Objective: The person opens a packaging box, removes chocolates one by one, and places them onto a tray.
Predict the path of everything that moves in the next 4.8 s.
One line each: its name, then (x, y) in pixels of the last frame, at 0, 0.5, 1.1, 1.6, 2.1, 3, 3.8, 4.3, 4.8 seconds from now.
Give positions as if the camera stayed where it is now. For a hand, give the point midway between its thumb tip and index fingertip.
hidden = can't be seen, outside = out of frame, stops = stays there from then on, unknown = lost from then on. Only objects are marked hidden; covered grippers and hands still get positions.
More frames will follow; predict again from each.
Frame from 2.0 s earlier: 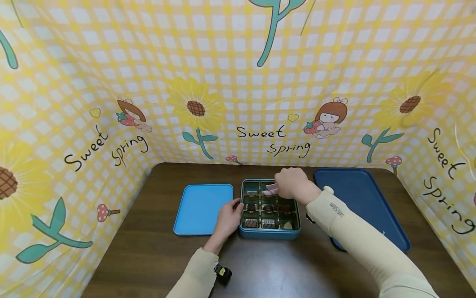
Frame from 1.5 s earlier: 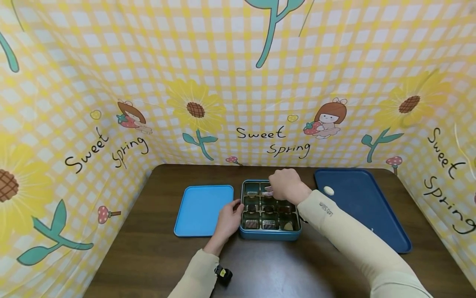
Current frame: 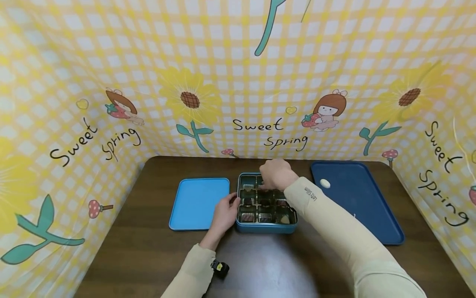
pink plastic tongs: (262, 184) (262, 184) (264, 184) (266, 178) (274, 171) (326, 166) (343, 177) stops
white oval chocolate: hidden hidden (262, 186) (262, 181) (268, 174) (319, 167) (337, 179) (336, 184) (337, 184)
right hand: (257, 185) (257, 185) (261, 182) (266, 178) (273, 172) (324, 168) (340, 176) stops

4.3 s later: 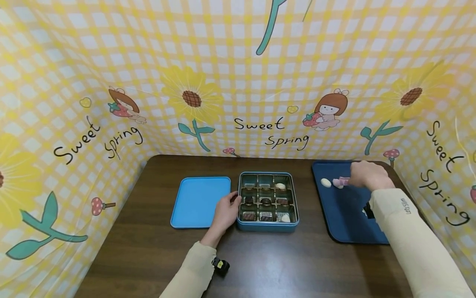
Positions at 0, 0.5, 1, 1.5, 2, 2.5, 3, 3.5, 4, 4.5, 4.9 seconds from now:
pink plastic tongs: (343, 181) (343, 178) (323, 161) (297, 172) (287, 182) (284, 185) stops
right hand: (338, 179) (339, 177) (321, 167) (297, 177) (288, 183) (283, 182) (279, 181) stops

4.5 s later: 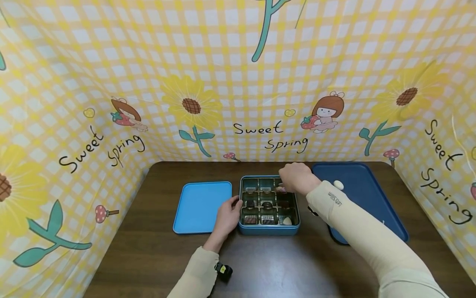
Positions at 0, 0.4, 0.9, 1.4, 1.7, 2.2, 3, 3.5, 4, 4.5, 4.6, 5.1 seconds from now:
pink plastic tongs: (280, 187) (281, 188) (282, 187) (285, 183) (286, 178) (295, 172) (323, 169) (336, 173) (349, 177) (357, 182) stops
white oval chocolate: (279, 189) (279, 189) (280, 189) (280, 185) (280, 181) (287, 174) (315, 171) (328, 176) (342, 178) (351, 183) stops
right hand: (276, 186) (277, 185) (280, 185) (283, 180) (284, 177) (293, 174) (321, 172) (333, 176) (346, 177) (354, 182) stops

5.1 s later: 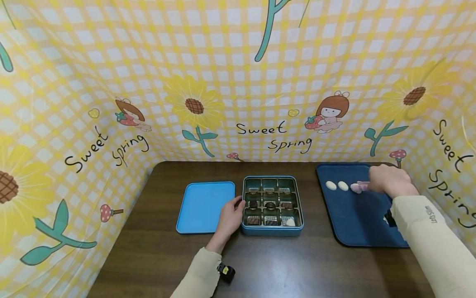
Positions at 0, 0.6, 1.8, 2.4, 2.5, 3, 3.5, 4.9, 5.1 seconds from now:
pink plastic tongs: (361, 186) (360, 186) (323, 159) (291, 166) (287, 168) (276, 182) (270, 189) (256, 203) (255, 203)
right hand: (359, 186) (359, 187) (320, 163) (288, 168) (285, 171) (274, 185) (266, 189) (256, 201) (254, 201)

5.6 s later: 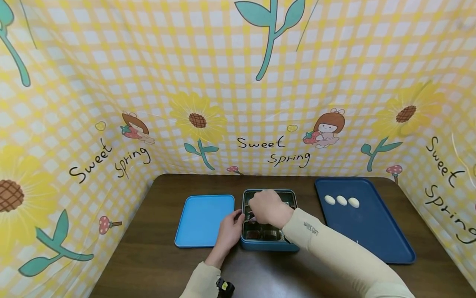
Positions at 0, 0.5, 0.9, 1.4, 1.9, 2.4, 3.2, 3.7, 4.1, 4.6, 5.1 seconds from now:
pink plastic tongs: (251, 215) (252, 215) (255, 214) (256, 207) (267, 200) (299, 191) (346, 201) (351, 209) (353, 210) (353, 209) (332, 199)
dark square chocolate: (251, 217) (251, 216) (252, 214) (251, 208) (261, 200) (292, 191) (340, 200) (346, 209) (347, 211) stops
right hand: (248, 214) (250, 213) (255, 210) (258, 205) (269, 201) (299, 195) (344, 206) (352, 211) (352, 212) (352, 210) (328, 204)

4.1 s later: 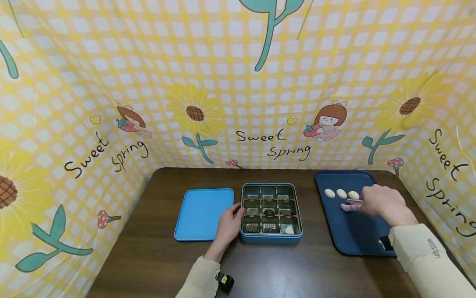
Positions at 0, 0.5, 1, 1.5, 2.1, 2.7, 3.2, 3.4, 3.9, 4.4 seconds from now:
pink plastic tongs: (353, 204) (353, 203) (332, 194) (289, 200) (279, 208) (275, 209) (272, 209) (270, 209) stops
right hand: (352, 207) (352, 205) (328, 199) (288, 203) (277, 210) (275, 209) (272, 209) stops

